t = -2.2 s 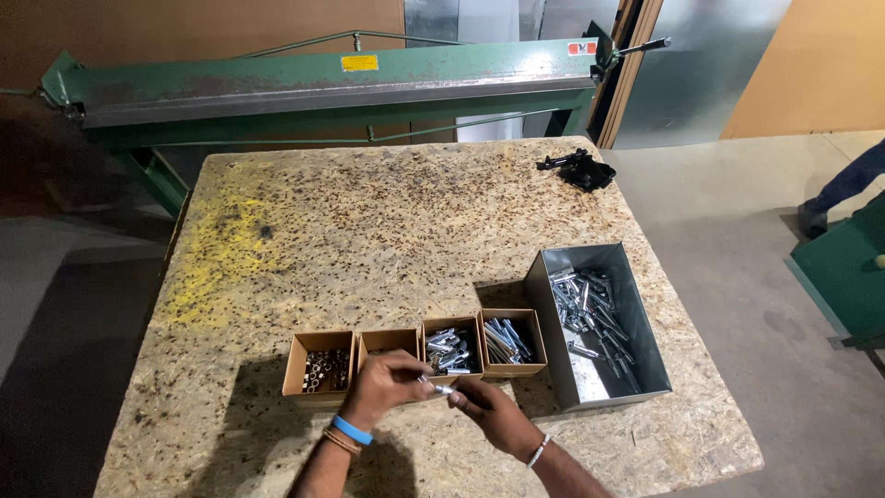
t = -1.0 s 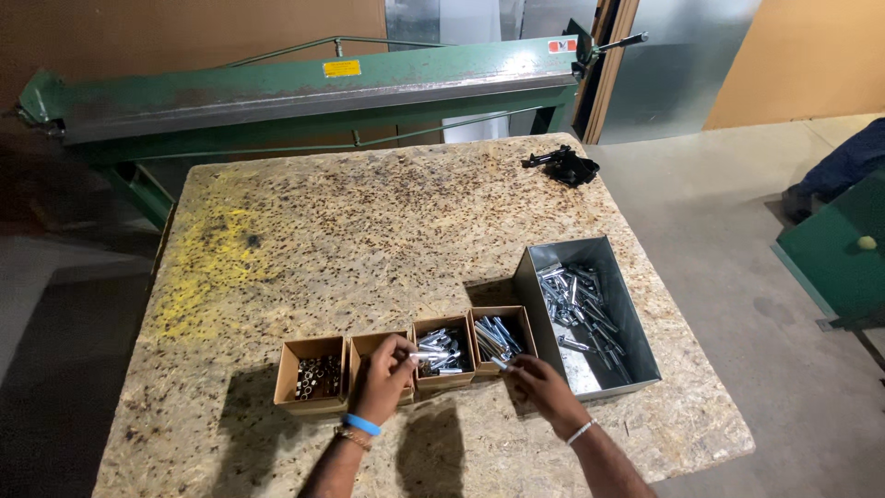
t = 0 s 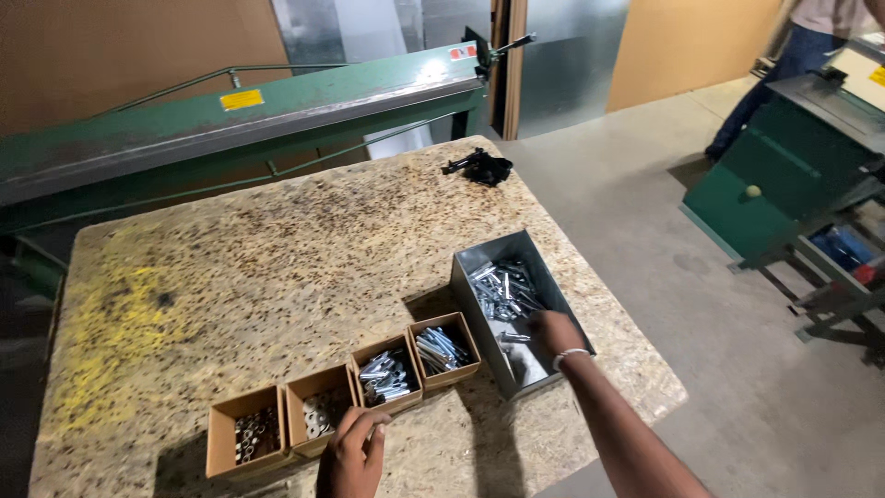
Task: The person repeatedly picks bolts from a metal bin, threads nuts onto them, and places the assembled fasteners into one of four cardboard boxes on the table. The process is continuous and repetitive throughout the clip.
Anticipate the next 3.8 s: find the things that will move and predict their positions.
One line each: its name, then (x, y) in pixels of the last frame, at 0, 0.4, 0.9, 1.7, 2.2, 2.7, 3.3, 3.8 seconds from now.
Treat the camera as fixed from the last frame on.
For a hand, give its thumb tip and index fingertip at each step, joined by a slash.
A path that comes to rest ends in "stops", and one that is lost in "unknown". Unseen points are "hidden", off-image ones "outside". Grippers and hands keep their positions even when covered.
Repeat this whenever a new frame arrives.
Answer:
steel anchor bolt: (513, 338) (497, 354) (471, 380) (417, 432) (413, 435) (410, 440) (400, 440) (400, 439)
steel hex nut: hidden hidden (464, 377) (409, 435) (405, 438) (401, 444) (390, 443) hidden
left hand: (378, 424)/(390, 423) (391, 429)/(403, 426) (421, 425)/(422, 408) (410, 443)/(406, 426) (410, 446)/(396, 456) (408, 446)/(389, 450) (398, 446)/(390, 437) (373, 421)/(373, 454)
right hand: (533, 329)/(526, 329) (513, 339)/(513, 334) (473, 382)/(467, 383) (417, 439)/(417, 449) (416, 442)/(420, 450) (409, 447)/(419, 457) (404, 446)/(403, 454) (398, 445)/(398, 451)

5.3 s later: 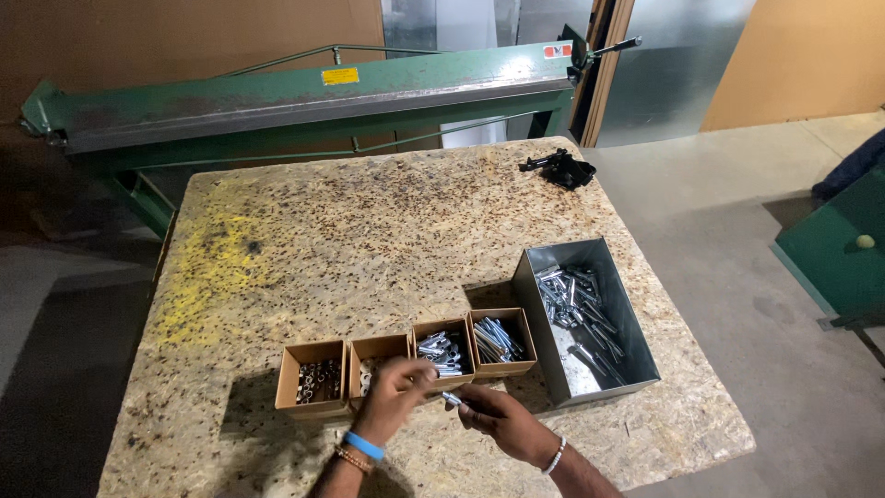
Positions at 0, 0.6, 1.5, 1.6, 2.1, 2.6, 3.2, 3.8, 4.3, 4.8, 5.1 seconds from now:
steel anchor bolt: (454, 400) (480, 415) hidden hidden hidden hidden hidden hidden hidden hidden hidden
steel anchor bolt: hidden hidden hidden hidden hidden (584, 352) (489, 405) (475, 396) (474, 395) (468, 400) (466, 393)
steel hex nut: hidden hidden hidden hidden hidden hidden (484, 403) hidden hidden (460, 399) hidden
left hand: (430, 377)/(433, 368) (468, 406)/(463, 402) (427, 377)/(441, 365) (426, 381)/(436, 369) (446, 400)/(456, 393) (466, 394)/(473, 384) (475, 410)/(480, 400) (472, 403)/(471, 391) (472, 400)/(456, 408) (471, 405)/(458, 392) (464, 393)/(451, 400)
right hand: (461, 412)/(448, 399) (470, 430)/(469, 389) (526, 335)/(519, 324) (555, 337)/(552, 324) (558, 371)/(561, 367) (586, 342)/(583, 349) (491, 407)/(487, 421) (475, 406)/(480, 419) (474, 405)/(475, 419) (469, 404)/(472, 417) (464, 402)/(466, 415)

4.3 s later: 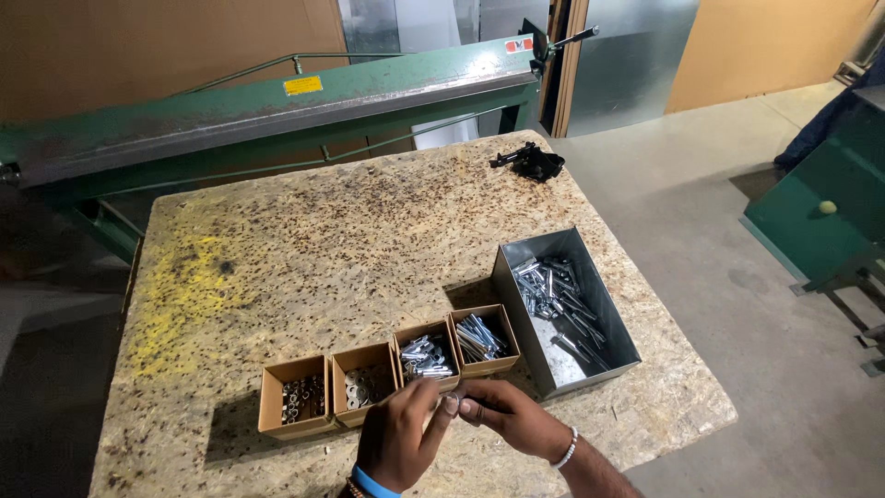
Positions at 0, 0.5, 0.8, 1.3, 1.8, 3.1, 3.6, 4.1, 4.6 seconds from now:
steel anchor bolt: (456, 397) (450, 402) (448, 396) (431, 400) (423, 399) (448, 418) (457, 417) hidden hidden
left hand: (453, 402)/(440, 412) (453, 408)/(440, 395) (446, 395)/(434, 404) (426, 404)/(423, 392) (315, 390)/(297, 381) (445, 417)/(449, 387) (450, 411)/(447, 400) (414, 371)/(417, 357) (425, 394)/(425, 378)
right hand: (457, 407)/(459, 420) (452, 406)/(456, 419) (447, 405)/(450, 418) (432, 406)/(437, 419) (423, 401)/(428, 413) (451, 421)/(439, 423) (456, 438)/(451, 389) (492, 346)/(493, 342) (563, 331)/(560, 317)

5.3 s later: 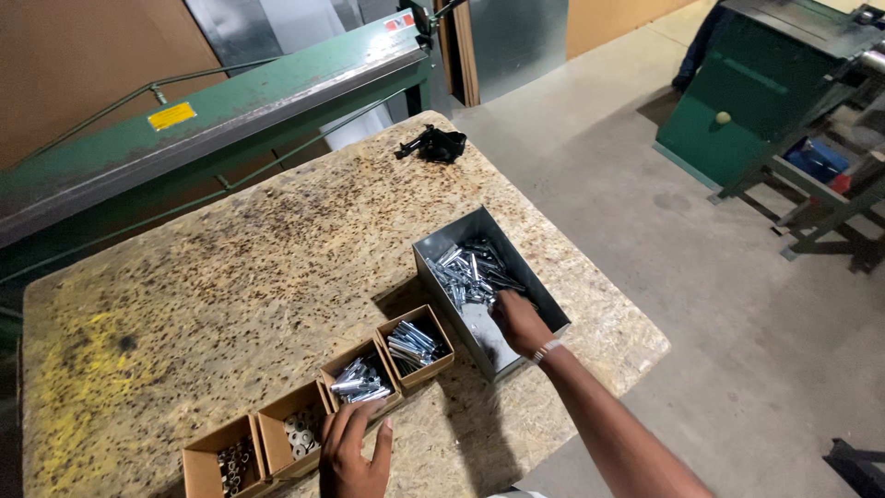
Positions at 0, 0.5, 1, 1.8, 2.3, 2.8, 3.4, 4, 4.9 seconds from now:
steel anchor bolt: hidden (418, 426) (392, 435) (362, 456) (356, 460) (366, 443) (360, 433) (386, 427) hidden
steel hex nut: hidden (418, 423) (389, 432) (368, 449) (356, 459) hidden hidden hidden hidden
left hand: (385, 420)/(385, 404) (411, 427)/(411, 413) (387, 445)/(385, 444) (370, 451)/(364, 459) (367, 454)/(355, 452) (290, 426)/(293, 435) (366, 432)/(363, 419) (382, 422)/(383, 425) (370, 402)/(368, 384)
right hand: (491, 314)/(498, 312) (422, 425)/(423, 442) (400, 438)/(409, 447) (376, 460)/(381, 466) (371, 459)/(377, 466) (374, 444)/(373, 450) (369, 440)/(359, 427) (386, 436)/(381, 429) (434, 337)/(427, 329)

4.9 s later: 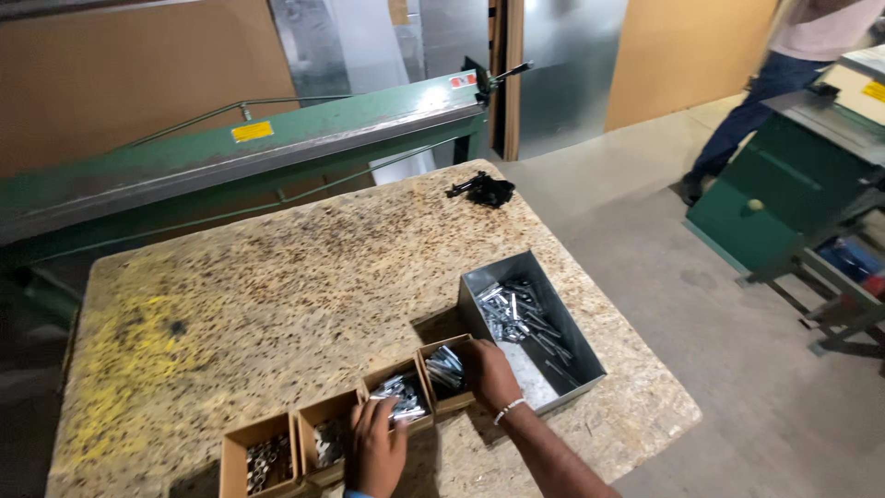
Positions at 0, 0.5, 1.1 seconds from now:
left hand: (402, 418)/(401, 399) (377, 433)/(376, 419) (424, 430)/(424, 416)
right hand: (468, 366)/(462, 356) (558, 360)/(559, 361) (448, 424)/(461, 437)

